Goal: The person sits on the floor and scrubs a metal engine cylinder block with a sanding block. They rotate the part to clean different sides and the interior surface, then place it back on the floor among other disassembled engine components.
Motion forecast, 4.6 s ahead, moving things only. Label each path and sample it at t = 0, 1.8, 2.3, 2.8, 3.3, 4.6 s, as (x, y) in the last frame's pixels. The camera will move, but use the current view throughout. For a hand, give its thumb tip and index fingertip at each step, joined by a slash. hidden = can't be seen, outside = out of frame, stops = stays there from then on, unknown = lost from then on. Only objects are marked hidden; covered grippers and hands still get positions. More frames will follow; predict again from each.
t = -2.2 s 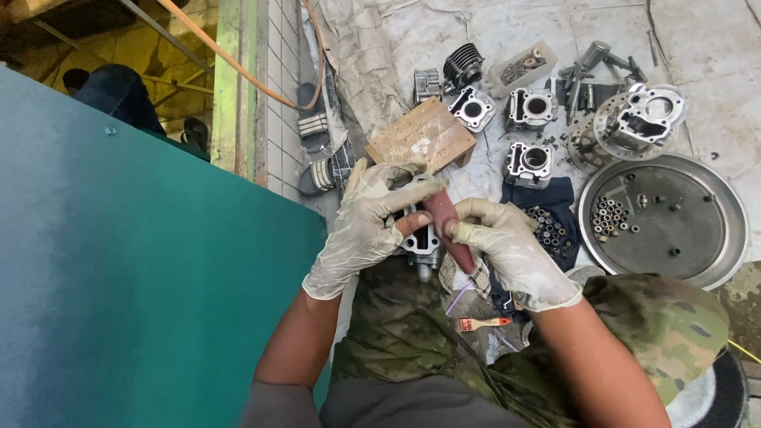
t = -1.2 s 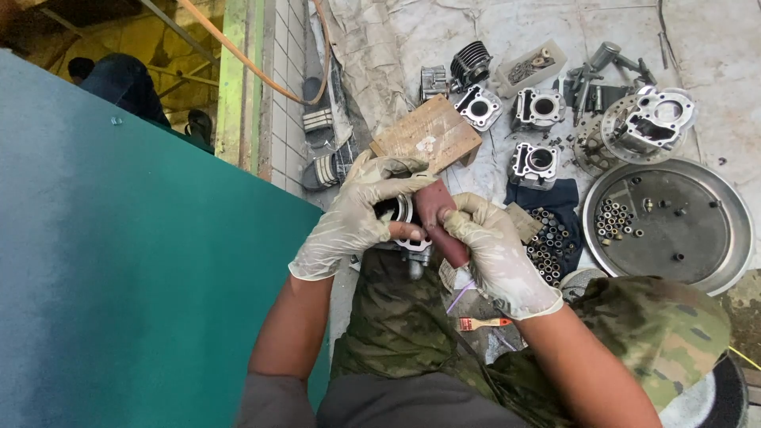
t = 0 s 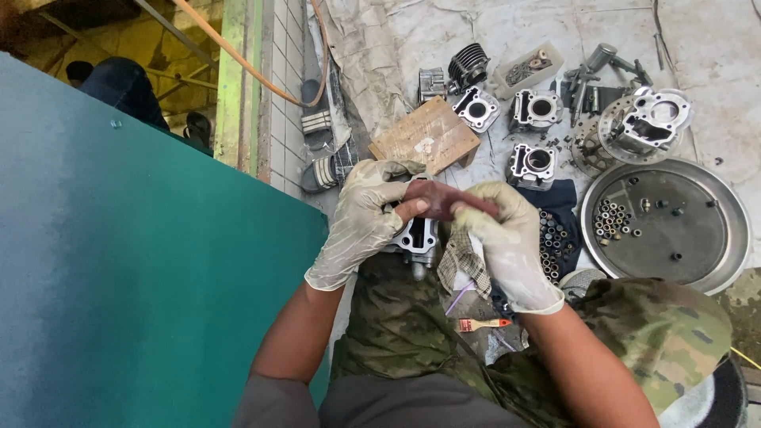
folded reddish sandpaper: (447, 201) hidden (457, 230) (432, 202) (436, 221) (430, 196)
left hand: (428, 202)/(428, 190) (413, 195)/(402, 185) (411, 274)/(407, 163) (433, 266)/(410, 166) (449, 253)/(415, 162) (437, 250)/(420, 174)

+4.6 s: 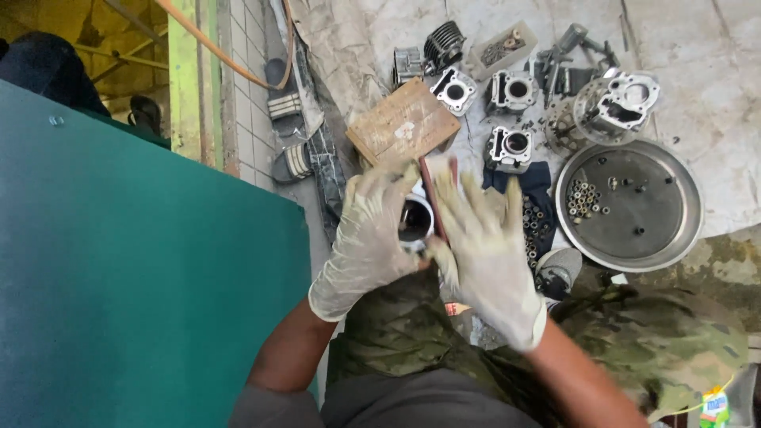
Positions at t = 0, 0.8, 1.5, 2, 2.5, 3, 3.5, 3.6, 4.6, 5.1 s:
silver metal engine cylinder block: (415, 218) (406, 214) (410, 209) (411, 203) (414, 207) (416, 202) (417, 209) (414, 206) (420, 213) (411, 209)
folded reddish sandpaper: (435, 193) (429, 194) (438, 213) (444, 181) (450, 216) (452, 198) (452, 198) (447, 218) (454, 212) (505, 174)
left hand: (442, 249)/(422, 168) (441, 244)/(412, 168) (437, 246)/(407, 169) (440, 235)/(413, 162) (442, 240)/(408, 157) (442, 242)/(407, 156) (446, 235)/(411, 163) (443, 244)/(410, 164) (445, 241)/(418, 171) (434, 247)/(404, 167)
right hand: (425, 239)/(434, 180) (432, 240)/(429, 191) (429, 261)/(438, 209) (424, 230)/(448, 169) (427, 254)/(451, 195) (423, 242)/(452, 179) (425, 236)/(454, 181) (420, 254)/(450, 189) (432, 247)/(456, 195) (520, 212)/(493, 197)

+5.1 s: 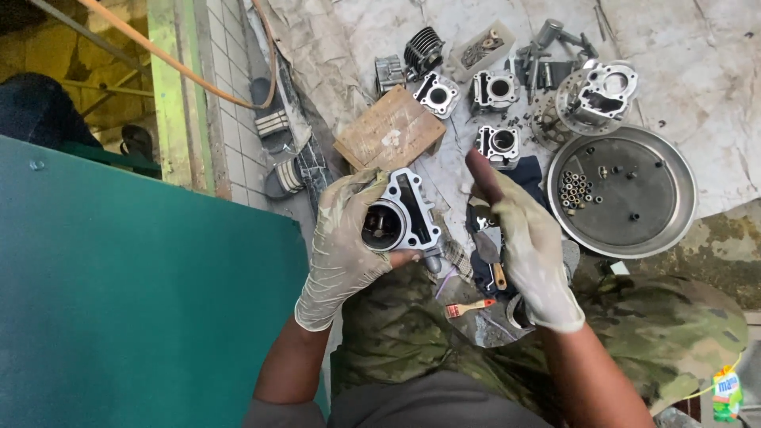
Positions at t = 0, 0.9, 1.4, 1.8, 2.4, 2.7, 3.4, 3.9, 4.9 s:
silver metal engine cylinder block: (396, 219) (377, 216) (380, 219) (380, 218) (362, 225) (367, 229) (382, 218) (379, 219) (369, 229)
folded reddish sandpaper: (483, 177) (394, 200) (403, 207) (398, 207) (375, 201) (388, 194) (417, 205) (407, 227) (384, 192)
left hand: (423, 254)/(384, 178) (402, 244)/(379, 176) (413, 257)/(384, 177) (414, 255)/(379, 173) (388, 262)/(344, 181) (395, 263)/(345, 194) (410, 248)/(356, 185) (414, 258)/(360, 185) (369, 285)/(369, 156)
right hand: (500, 214)/(474, 201) (384, 250)/(391, 178) (414, 238)/(394, 188) (408, 237)/(389, 186) (382, 233)/(370, 183) (391, 228)/(376, 181) (418, 243)/(410, 194) (408, 257)/(401, 208) (396, 226)/(376, 183)

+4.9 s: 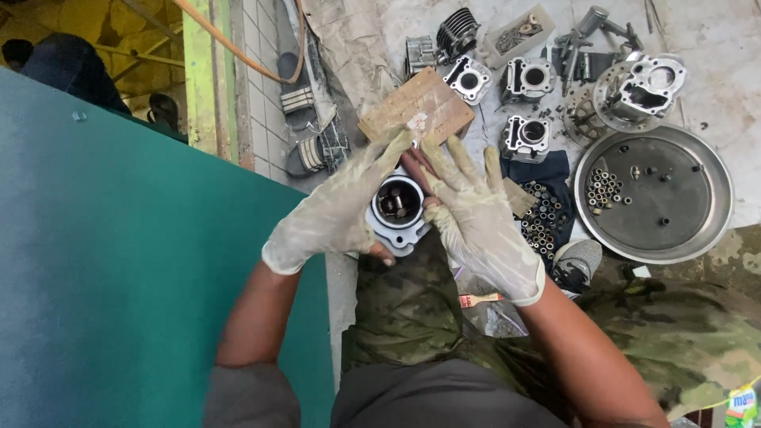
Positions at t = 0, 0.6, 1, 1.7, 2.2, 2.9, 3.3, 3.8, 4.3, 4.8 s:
silver metal engine cylinder block: (397, 207) (424, 212) (413, 202) (404, 199) (401, 199) (397, 202) (399, 202) (406, 201) (406, 201) (401, 206)
folded reddish sandpaper: (417, 169) (434, 114) (445, 207) (429, 188) (435, 215) (450, 196) (438, 196) (424, 176) (421, 156) (424, 182)
left hand: (392, 263)/(404, 132) (423, 267)/(423, 158) (439, 243)/(391, 165) (430, 237)/(378, 157) (432, 237)/(374, 156) (426, 252)/(373, 160) (423, 245)/(376, 159) (427, 243)/(377, 158) (433, 265)/(371, 170) (420, 272)/(395, 148)
right hand: (427, 204)/(410, 159) (454, 144)/(427, 98) (436, 247)/(439, 192) (426, 227)/(422, 169) (424, 251)/(431, 186) (452, 239)/(441, 188) (446, 226)/(426, 182) (417, 235)/(420, 161) (427, 195)/(412, 144) (429, 214)/(421, 161)

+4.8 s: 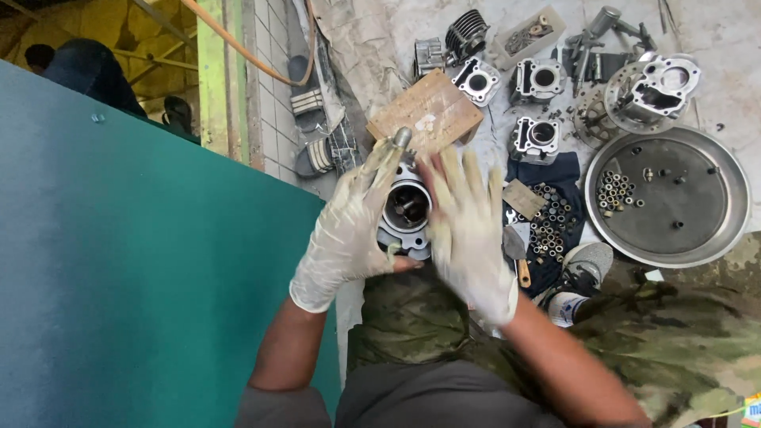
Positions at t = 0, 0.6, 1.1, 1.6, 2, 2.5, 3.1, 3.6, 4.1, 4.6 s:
silver metal engine cylinder block: (405, 207) (413, 203) (417, 202) (413, 200) (415, 200) (414, 195) (425, 195) stops
folded reddish sandpaper: (428, 183) (437, 184) (447, 208) (437, 233) (432, 238) (448, 222) (440, 233) (472, 208) (443, 232) (456, 217)
left hand: (424, 273)/(399, 150) (426, 243)/(389, 159) (435, 236)/(395, 169) (428, 242)/(381, 169) (433, 236)/(381, 172) (443, 221)/(379, 169) (431, 226)/(392, 168) (454, 234)/(392, 167) (440, 223)/(394, 167) (450, 225)/(393, 169)
right hand: (432, 216)/(425, 163) (415, 233)/(433, 168) (425, 247)/(445, 182) (432, 265)/(433, 222) (449, 261)/(440, 231) (456, 253)/(444, 222) (456, 255)/(432, 235) (476, 236)/(469, 208) (467, 252)/(442, 230) (474, 245)/(456, 224)

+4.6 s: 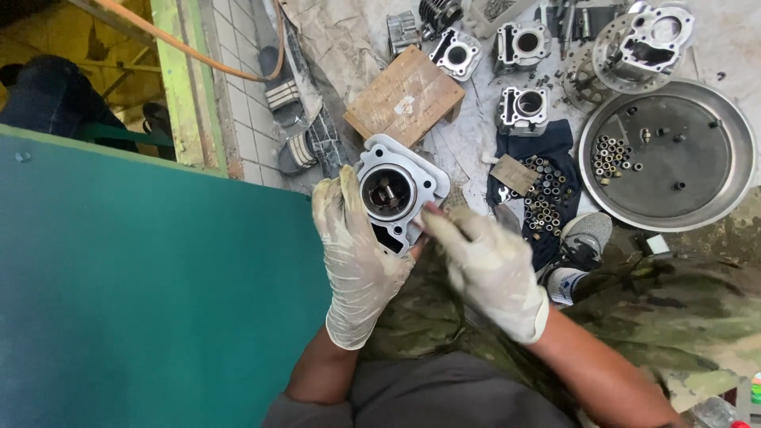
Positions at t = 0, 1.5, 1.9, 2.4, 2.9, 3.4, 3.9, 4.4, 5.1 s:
folded reddish sandpaper: (427, 215) (436, 209) (452, 208) (459, 203) (443, 227) (431, 225) (441, 205) (442, 203) (433, 234)
left hand: (421, 225)/(349, 174) (431, 238)/(368, 170) (434, 239)/(364, 173) (435, 231)/(362, 173) (431, 236)/(359, 171) (428, 238)/(367, 172) (432, 238)/(366, 172) (438, 233)/(366, 173) (428, 242)/(365, 175)
right hand: (448, 243)/(427, 222) (461, 230)/(436, 215) (457, 233)/(442, 215) (454, 230)/(440, 213) (449, 253)/(434, 239) (448, 240)/(427, 226) (453, 231)/(441, 220) (451, 227)/(438, 216) (442, 257)/(434, 244)

